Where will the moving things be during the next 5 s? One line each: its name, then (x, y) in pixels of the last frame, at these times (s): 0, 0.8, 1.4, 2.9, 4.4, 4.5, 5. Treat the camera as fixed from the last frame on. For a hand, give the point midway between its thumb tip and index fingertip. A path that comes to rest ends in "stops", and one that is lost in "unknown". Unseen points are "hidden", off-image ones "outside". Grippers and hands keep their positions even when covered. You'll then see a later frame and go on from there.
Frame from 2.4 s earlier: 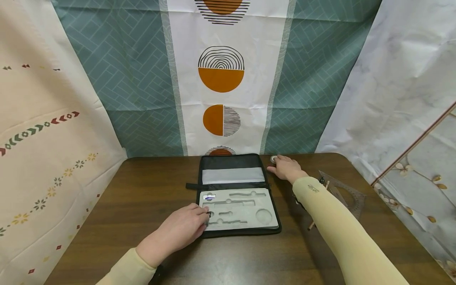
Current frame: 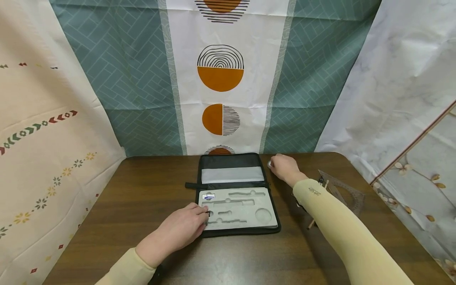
small white tape roll: (271, 165) (268, 166) (267, 172) (262, 208) (262, 214) stops
right hand: (271, 168) (266, 170) (265, 177) (261, 214) (262, 222) stops

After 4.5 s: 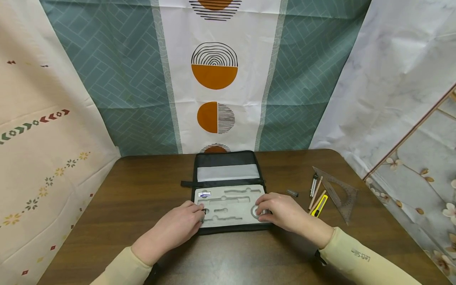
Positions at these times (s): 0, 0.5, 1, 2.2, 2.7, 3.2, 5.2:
right hand: (257, 219) (256, 220) (258, 219) (278, 192) (286, 191) stops

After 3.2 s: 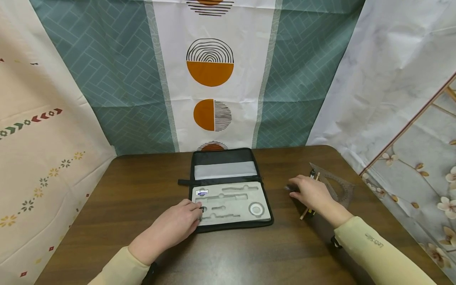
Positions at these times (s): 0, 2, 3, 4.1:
small gray lead tube: (289, 188) (287, 187) (276, 188) (261, 191)
right hand: (288, 189) (287, 189) (276, 189) (262, 192)

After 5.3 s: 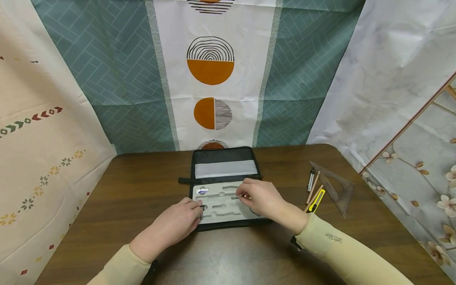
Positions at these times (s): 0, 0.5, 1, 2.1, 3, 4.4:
small gray lead tube: (237, 197) (227, 202) (221, 204) (218, 206) stops
right hand: (237, 198) (227, 203) (221, 205) stops

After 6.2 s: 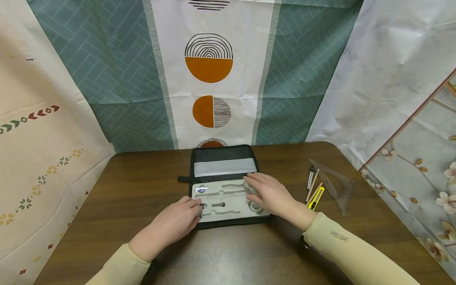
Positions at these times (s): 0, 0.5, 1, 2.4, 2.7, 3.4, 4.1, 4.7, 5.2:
yellow and black utility knife: (316, 199) (316, 199) (316, 199) (314, 202) (314, 202) (314, 203) (314, 205) (315, 208) (311, 207)
wooden pencil: (313, 196) (313, 196) (313, 196) (313, 196) (313, 196) (308, 203) stops
right hand: (244, 188) (266, 187) (293, 184) (313, 203) (313, 203) (311, 205) (314, 208) (316, 211) (312, 208)

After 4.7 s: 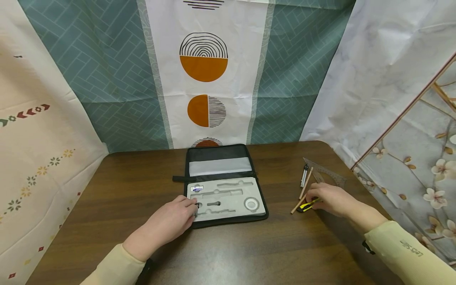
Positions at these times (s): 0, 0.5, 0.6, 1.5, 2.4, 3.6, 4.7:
yellow and black utility knife: (309, 205) (305, 203) (304, 203) (280, 192) (252, 183) (233, 183) (230, 184)
right hand: (309, 208) (306, 206) (305, 205) (280, 195) (254, 187) (235, 185) (232, 187)

